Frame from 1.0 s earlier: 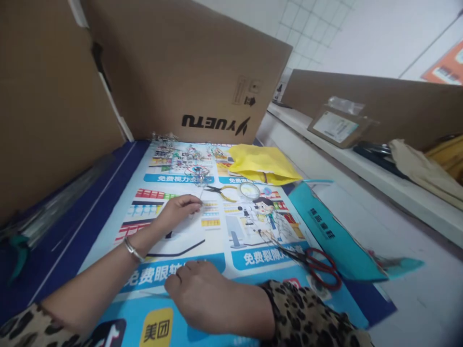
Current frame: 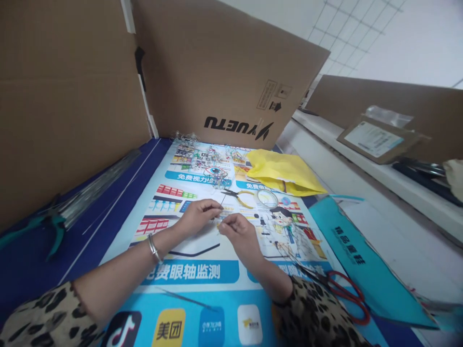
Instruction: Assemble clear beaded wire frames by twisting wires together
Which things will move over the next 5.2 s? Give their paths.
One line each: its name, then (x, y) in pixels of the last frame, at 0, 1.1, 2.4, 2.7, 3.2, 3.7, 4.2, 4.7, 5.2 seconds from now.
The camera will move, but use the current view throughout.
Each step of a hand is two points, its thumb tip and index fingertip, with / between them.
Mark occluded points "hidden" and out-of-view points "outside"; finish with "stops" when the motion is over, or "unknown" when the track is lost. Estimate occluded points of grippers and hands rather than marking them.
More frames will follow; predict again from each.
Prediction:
red-handled scissors: (337, 291) (337, 291) (335, 280) (331, 264) (343, 274) stops
long thin silver wire strands: (224, 200) (228, 196) (235, 169) stops
bunch of short silver wire pieces: (287, 254) (287, 254) (287, 254) (287, 254) (287, 254) (289, 265) (294, 284) (300, 288) (300, 288)
right hand: (222, 224)/(224, 224) (196, 305)/(192, 303) (335, 286)/(327, 278) (327, 270)/(325, 265) (308, 278)/(309, 274) (311, 274)/(310, 272) (306, 298)/(305, 298) (300, 239)/(286, 230) (296, 256)/(295, 260)

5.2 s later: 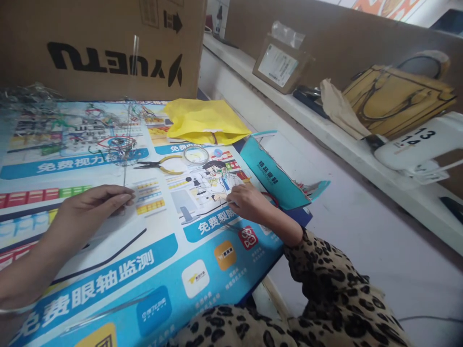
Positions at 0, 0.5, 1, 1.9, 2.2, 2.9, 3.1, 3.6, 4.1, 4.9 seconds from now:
long thin silver wire strands: (129, 130) (131, 138) (132, 134) (132, 131) (131, 131) (132, 133) (131, 132) (135, 132) stops
bunch of short silver wire pieces: (231, 227) (231, 227) (231, 227) (231, 227) (231, 227) (231, 227) (231, 227) (230, 220) (228, 197) (221, 223)
right hand: (230, 201)/(231, 204) (228, 205)/(228, 200) (243, 219)/(239, 220) (244, 227)/(244, 231) (256, 213)/(254, 215) (261, 214)/(256, 213) (247, 235)/(248, 220) (241, 219)/(239, 220) (240, 213)/(239, 211) (229, 223)/(229, 224)

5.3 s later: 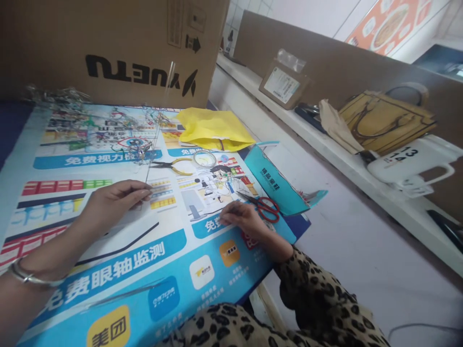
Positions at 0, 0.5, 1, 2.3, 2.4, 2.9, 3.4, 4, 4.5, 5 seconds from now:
long thin silver wire strands: (156, 135) (157, 135) (157, 138) (157, 134) (157, 134) (158, 132) (157, 133) (150, 169) (151, 175) (145, 176)
bunch of short silver wire pieces: (219, 221) (241, 205) (225, 214) (237, 211) (239, 211) (234, 222) stops
right hand: (224, 213)/(224, 214) (245, 207)/(242, 207) (226, 209)/(226, 213) (235, 213)/(231, 214) (237, 212)/(232, 212) (243, 220)/(239, 224) (240, 222)/(239, 224) (164, 215)/(169, 213) (195, 216)/(195, 215) (147, 200)/(150, 200)

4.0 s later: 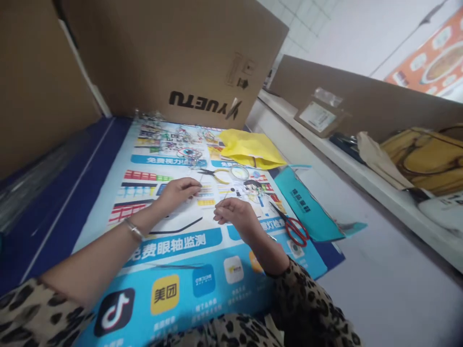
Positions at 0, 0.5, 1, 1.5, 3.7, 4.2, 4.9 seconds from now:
red-handled scissors: (291, 226) (291, 226) (291, 226) (291, 226) (304, 224) (224, 246) (198, 235)
long thin silver wire strands: (204, 173) (204, 178) (200, 178) (197, 180) (191, 200) (181, 213) (179, 211)
left hand: (199, 189)/(200, 188) (199, 191)/(201, 190) (196, 191)/(197, 191) (195, 193)/(196, 194) (189, 219)/(187, 223) (177, 235)/(178, 237) (169, 240)/(168, 244)
right hand: (215, 210)/(216, 210) (235, 218)/(234, 217) (197, 197)/(198, 198) (197, 199)/(196, 202) (302, 229)/(298, 217) (211, 250)/(208, 243) (183, 245)/(185, 241)

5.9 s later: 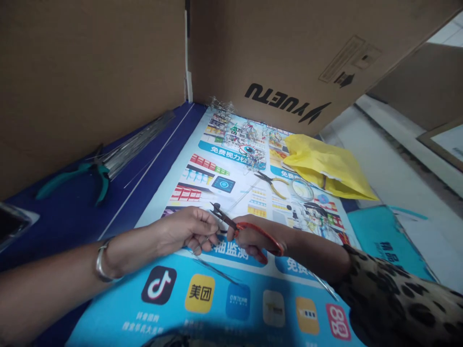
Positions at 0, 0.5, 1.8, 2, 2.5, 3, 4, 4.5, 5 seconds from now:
red-handled scissors: (248, 232) (245, 232) (246, 234) (243, 231) (246, 234) (247, 216) (262, 219) stops
long thin silver wire strands: (237, 203) (238, 203) (238, 200) (238, 201) (222, 220) (232, 220) (261, 221) (262, 222) hidden
left hand: (225, 230)/(217, 235) (222, 230)/(217, 233) (219, 233)/(216, 235) (219, 231)/(214, 233) (221, 227)/(214, 228) (240, 217)/(232, 220) (265, 227)/(257, 232) (265, 234)/(255, 234) (260, 227)/(255, 226)
right hand: (240, 243)/(229, 239) (241, 244)/(228, 239) (238, 245)/(226, 243) (232, 241)/(226, 243) (237, 243)/(236, 232) (256, 219)/(251, 212) (264, 218)/(262, 224) (269, 227)/(259, 224) (330, 271)/(325, 281)

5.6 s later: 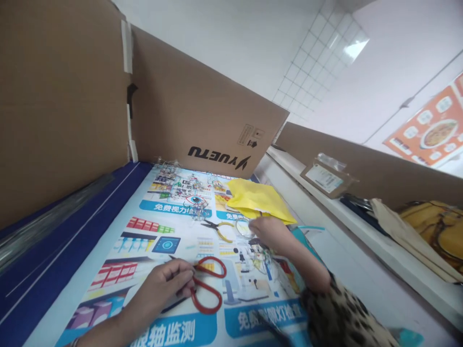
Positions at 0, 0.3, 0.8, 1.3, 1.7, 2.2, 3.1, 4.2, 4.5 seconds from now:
long thin silver wire strands: hidden hidden hidden hidden hidden hidden (189, 254) (182, 237) (180, 238)
bunch of short silver wire pieces: (273, 330) (273, 330) (273, 330) (273, 330) (273, 330) (273, 330) (273, 330) (273, 330) (285, 319)
left hand: (195, 271)/(193, 279) (192, 265)/(190, 277) (195, 266)/(191, 281) (196, 271)/(191, 284) (195, 272)/(191, 286) (195, 271)/(191, 285) (196, 286)/(201, 282) (192, 274)/(192, 276) (190, 274)/(190, 276)

